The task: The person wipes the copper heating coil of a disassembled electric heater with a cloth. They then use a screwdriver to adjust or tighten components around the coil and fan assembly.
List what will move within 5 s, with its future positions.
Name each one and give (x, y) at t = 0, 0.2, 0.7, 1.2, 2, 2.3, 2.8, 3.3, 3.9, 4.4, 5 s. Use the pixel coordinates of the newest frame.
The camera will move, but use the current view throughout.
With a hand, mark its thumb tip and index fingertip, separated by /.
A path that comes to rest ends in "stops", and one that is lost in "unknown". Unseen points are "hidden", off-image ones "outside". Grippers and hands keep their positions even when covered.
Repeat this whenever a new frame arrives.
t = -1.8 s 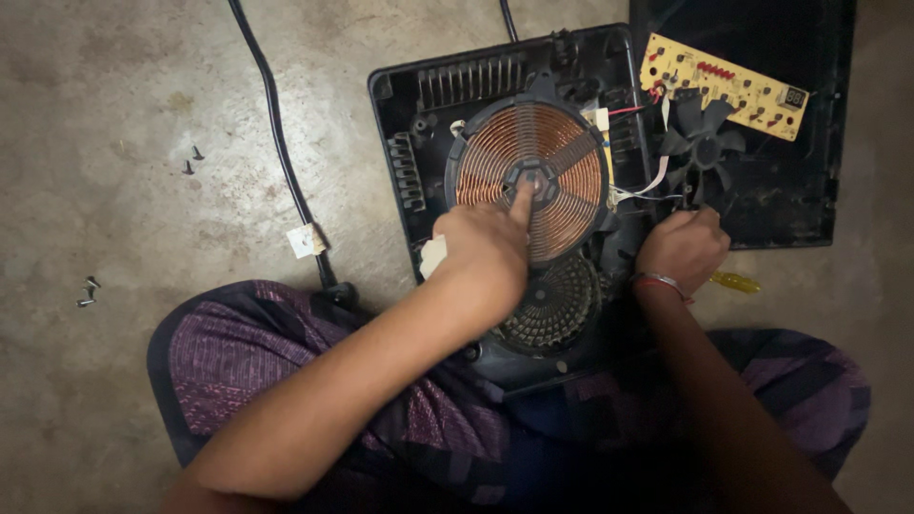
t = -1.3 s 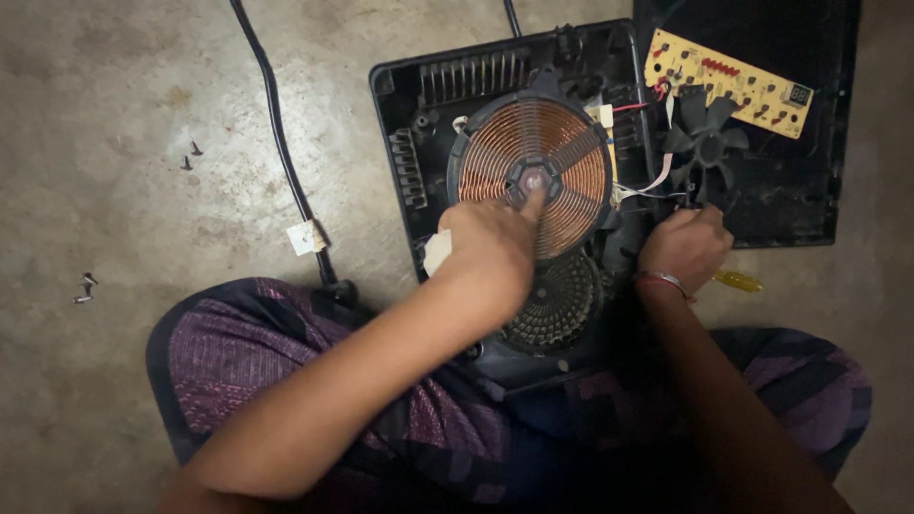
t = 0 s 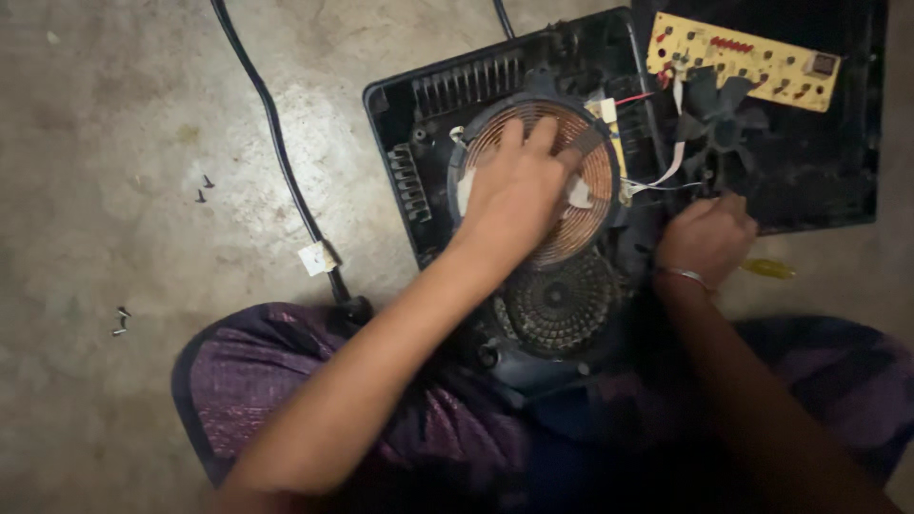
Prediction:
crumpled off-white cloth: (523, 191) (558, 176) (495, 163) (446, 199) (454, 213) (455, 211) (455, 201) (447, 189) (451, 232) (512, 211) (443, 191)
left hand: (554, 188)/(573, 151) (537, 188)/(555, 128) (530, 182)/(529, 164) (550, 188)/(547, 165) (546, 209)/(558, 155) (534, 185)/(550, 157) (547, 185)/(550, 158) (531, 174)/(551, 154) (531, 198)/(540, 198) (520, 169)/(535, 149) (528, 194)/(540, 173)

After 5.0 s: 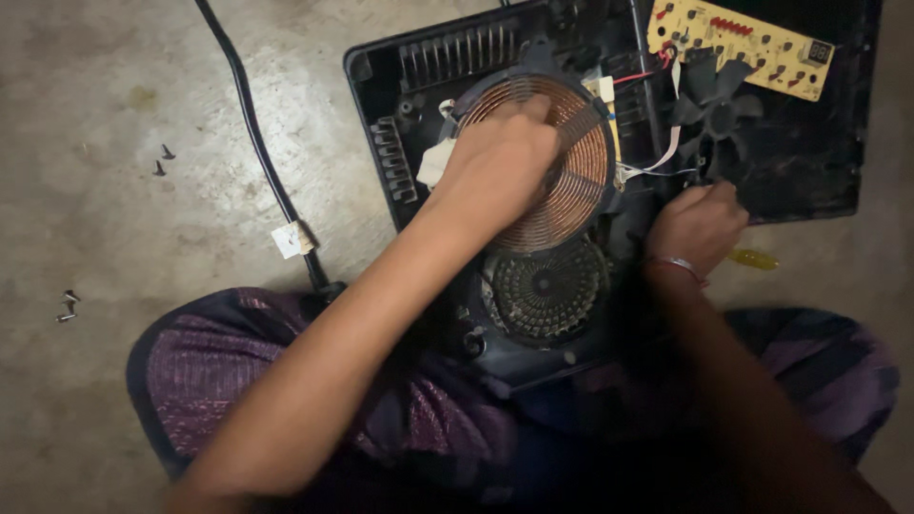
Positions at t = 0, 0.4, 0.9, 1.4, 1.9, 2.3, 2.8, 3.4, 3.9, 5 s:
crumpled off-white cloth: (436, 163) (409, 155) (422, 158) (433, 156) (507, 132) (503, 127) (500, 154) (534, 16) (533, 83) (494, 116)
left hand: (527, 169)/(541, 147) (512, 164)/(519, 148) (526, 162)/(522, 149) (525, 170)/(539, 151) (556, 112)/(547, 88) (572, 140)/(569, 89) (531, 183)/(530, 137) (497, 57)/outside (520, 150)/(546, 83) (466, 182)/(483, 106)
right hand: (703, 187)/(713, 187) (704, 188)/(712, 188) (701, 185)/(710, 185) (700, 183)/(707, 186) (698, 183)/(707, 185) (691, 184)/(696, 192) (666, 175)/(677, 182) (737, 151)/(721, 139) (717, 141)/(705, 130) (721, 137)/(706, 125)

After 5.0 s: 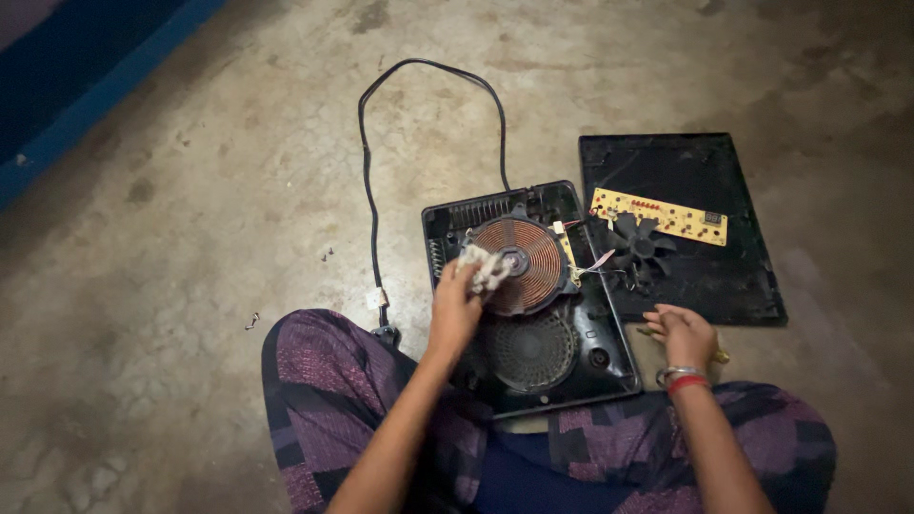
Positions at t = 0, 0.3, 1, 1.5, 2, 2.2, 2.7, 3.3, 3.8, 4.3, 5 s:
crumpled off-white cloth: (486, 268) (516, 301) (531, 309) (498, 307) (370, 221) (295, 216) (248, 258) (240, 264) (235, 254) (237, 249) (236, 256)
left hand: (476, 296)/(480, 264) (510, 321)/(518, 296) (521, 328)/(535, 313) (486, 332)/(495, 298) (376, 240)/(362, 210) (305, 227)/(293, 214) (265, 253)/(225, 250) (283, 250)/(239, 249) (281, 253)/(239, 238) (259, 252)/(222, 233) (259, 321)/(244, 316)
right hand: (667, 312)/(657, 307) (667, 312)/(656, 307) (662, 313)/(651, 307) (659, 314)/(649, 309) (653, 320)/(646, 321) (659, 325)/(653, 327) (665, 330)/(659, 329) (659, 329)/(653, 329) stops

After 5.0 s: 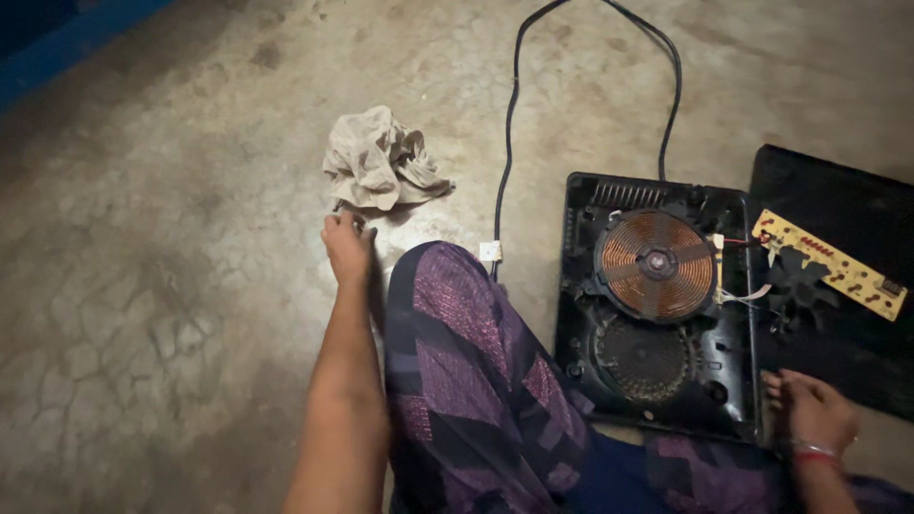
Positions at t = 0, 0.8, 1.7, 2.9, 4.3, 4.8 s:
bunch of small silver screws: hidden hidden hidden (745, 364) (803, 277) (760, 253)
left hand: (372, 234)/(360, 224) (343, 243)/(342, 241) (606, 253)/(617, 245) (745, 320)/(779, 339) (791, 300)/(852, 255) (752, 252)/(775, 240)
right hand: (793, 379)/(784, 376) (793, 379)/(784, 373) (791, 365)/(778, 356) (756, 373)/(759, 360) outside outside

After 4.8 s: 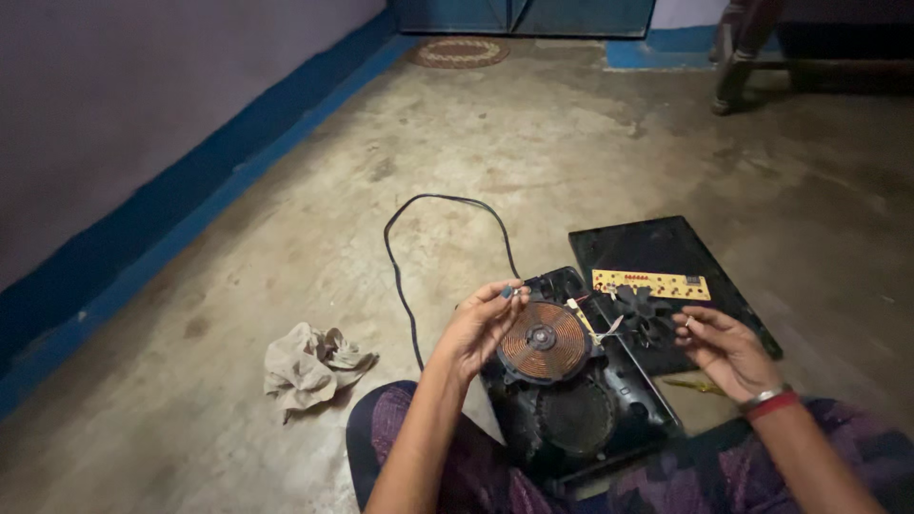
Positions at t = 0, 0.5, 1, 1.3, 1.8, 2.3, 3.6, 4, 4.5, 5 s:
bunch of small silver screws: (514, 293) (519, 316) (521, 323) (527, 331) hidden hidden hidden hidden hidden hidden
left hand: (509, 294)/(519, 282) (511, 312)/(519, 310) (514, 322)/(522, 314) (520, 331)/(525, 328) (563, 379)/(581, 394) (593, 365)/(592, 356) (554, 405)/(528, 339) (531, 369)/(516, 324) (471, 389)/(471, 380) (471, 384)/(478, 375)
right hand: (701, 325)/(690, 313) (670, 344)/(660, 343) (656, 351)/(646, 346) (651, 351)/(638, 348) (584, 373)/(582, 364) (602, 370)/(579, 370) (585, 365)/(588, 362) (592, 356)/(596, 352) (625, 369)/(612, 360) (572, 377)/(577, 377)

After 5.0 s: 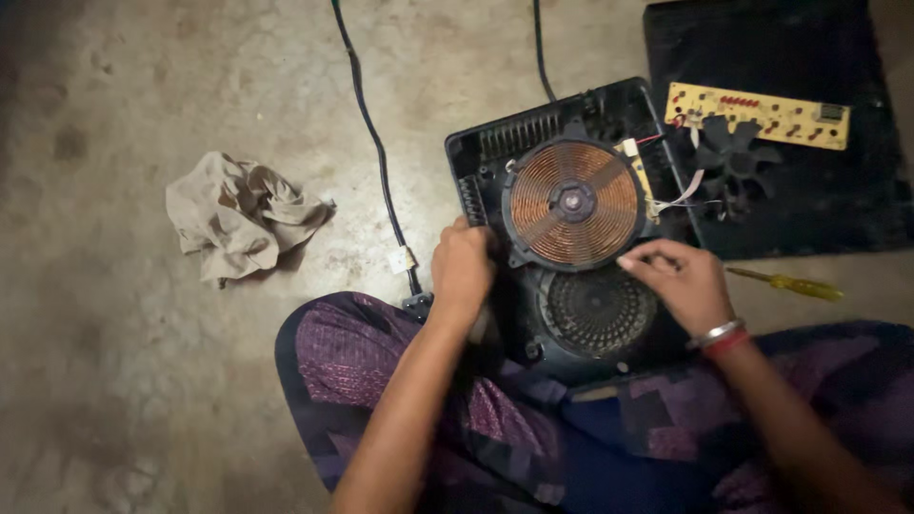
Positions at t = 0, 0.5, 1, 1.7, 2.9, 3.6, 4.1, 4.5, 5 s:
left hand: (482, 257)/(492, 246) (498, 271)/(485, 251) (491, 257)/(494, 244) (466, 184)/(470, 174) (487, 176)/(486, 169) (576, 184)/(548, 128) (581, 175)/(555, 128) (580, 179)/(553, 131) (587, 181)/(566, 141)
right hand: (627, 262)/(632, 258) (523, 265)/(545, 234) (524, 264)/(548, 244) (605, 186)/(613, 180) (700, 179)/(709, 191) (651, 167)/(668, 178) (648, 168)/(661, 178) stops

